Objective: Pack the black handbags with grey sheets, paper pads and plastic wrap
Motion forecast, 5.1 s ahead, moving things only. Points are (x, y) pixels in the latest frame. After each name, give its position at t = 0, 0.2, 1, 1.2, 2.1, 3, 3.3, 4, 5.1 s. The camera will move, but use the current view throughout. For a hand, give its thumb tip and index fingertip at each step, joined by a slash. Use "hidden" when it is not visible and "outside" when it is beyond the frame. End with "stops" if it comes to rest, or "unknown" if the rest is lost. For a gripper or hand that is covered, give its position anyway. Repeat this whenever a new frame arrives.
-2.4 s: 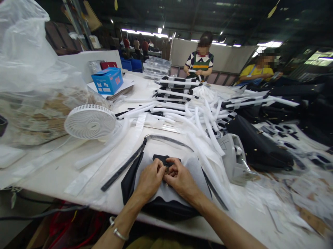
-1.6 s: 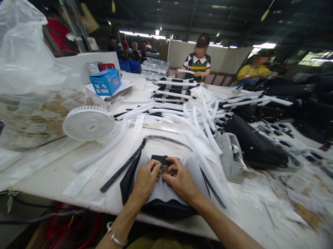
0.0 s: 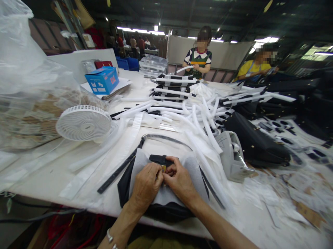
left hand: (159, 170)/(161, 174) (159, 170)/(161, 174) (158, 167)/(160, 171) (160, 165)/(161, 171) (161, 163)/(158, 172) (164, 170)/(162, 172) (163, 172)/(163, 173) stops
right hand: (164, 174)/(165, 159) (163, 174)/(163, 160) (166, 170)/(162, 172) (167, 169)/(165, 172) (164, 181)/(160, 184) (168, 166)/(163, 165) (167, 168)/(167, 171) (171, 165)/(170, 167) (171, 166)/(169, 170)

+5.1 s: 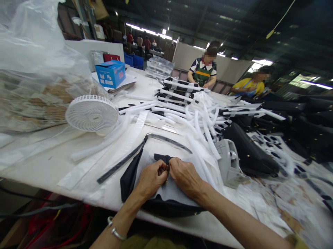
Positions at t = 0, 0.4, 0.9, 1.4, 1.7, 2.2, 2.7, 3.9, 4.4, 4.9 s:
left hand: (165, 172)/(166, 174) (166, 171)/(167, 172) (166, 166)/(168, 166) (166, 168)/(165, 168) (165, 169)/(165, 168) (166, 169)/(166, 169) (167, 167)/(165, 168) (165, 167)/(163, 175) (167, 175)/(166, 177) (167, 176)/(166, 178)
right hand: (174, 166)/(172, 169) (176, 162)/(174, 164) (180, 156)/(179, 159) (24, 234)/(37, 224) (55, 246)/(69, 238) unknown

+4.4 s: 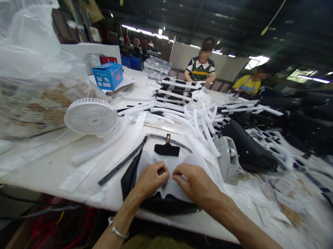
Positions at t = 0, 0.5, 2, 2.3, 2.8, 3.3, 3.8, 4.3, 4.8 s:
grey protective sheet: (171, 178) (173, 177) (168, 184) (167, 185) (167, 185) (168, 186) stops
left hand: (168, 174)/(167, 176) (167, 175)/(167, 177) (147, 163)/(149, 161) (147, 164)/(150, 162) (150, 166)/(154, 165) (168, 189)/(171, 192) (162, 186)/(167, 189) (167, 186)/(166, 195) (164, 188)/(165, 195)
right hand: (175, 176)/(173, 178) (166, 139)/(167, 133) (168, 185)/(163, 185) (167, 194)/(163, 191) (166, 187)/(165, 183) (168, 189)/(163, 184) (170, 195)/(166, 186) (170, 197)/(167, 185) (170, 199)/(168, 189)

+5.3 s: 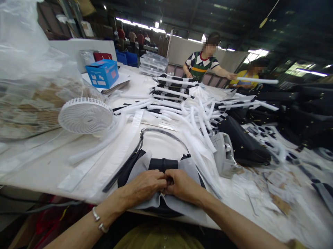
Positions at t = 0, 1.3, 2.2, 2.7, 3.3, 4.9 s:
black handbag with gold clasp: (163, 183) (164, 174) (163, 176) (162, 176) (165, 177) (161, 164)
grey protective sheet: (164, 184) (166, 172) (164, 168) (164, 167) (167, 167) (162, 163)
left hand: (161, 185)/(162, 192) (133, 187)/(146, 173) (136, 153)/(137, 149) (134, 155)/(136, 157) (164, 171)/(166, 160) (145, 179)/(164, 173)
right hand: (165, 192)/(164, 185) (199, 187)/(185, 177) (189, 152)/(187, 142) (189, 148)/(185, 142) (187, 148)/(184, 149) (175, 174)/(167, 166)

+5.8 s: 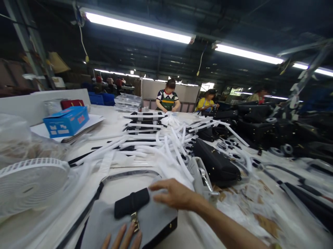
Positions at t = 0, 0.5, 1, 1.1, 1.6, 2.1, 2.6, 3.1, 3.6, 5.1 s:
black handbag with gold clasp: hidden hidden (131, 223) (132, 225) (133, 230) (131, 225) (131, 226) (133, 225) (130, 229) (130, 229)
grey protective sheet: hidden hidden (134, 218) (134, 219) (134, 224) (134, 222) (133, 223) (135, 221) (131, 225) (131, 225)
white foam tube: hidden (175, 184) outside outside outside outside stops
right hand: (158, 197)/(151, 186) (166, 177)/(166, 173) (192, 193)/(197, 193) (183, 224)/(188, 224) (164, 234)/(167, 235) outside (157, 241)/(143, 239) outside/(145, 234) outside unknown

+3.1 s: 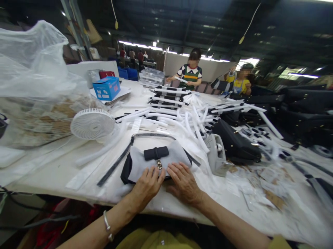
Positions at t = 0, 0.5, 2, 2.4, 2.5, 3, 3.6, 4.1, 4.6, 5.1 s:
white rectangular paper pad: hidden hidden hidden hidden hidden (205, 173) (152, 162) (152, 161) (152, 164) (155, 163)
right hand: (168, 185)/(165, 169) (220, 224)/(215, 222) unknown

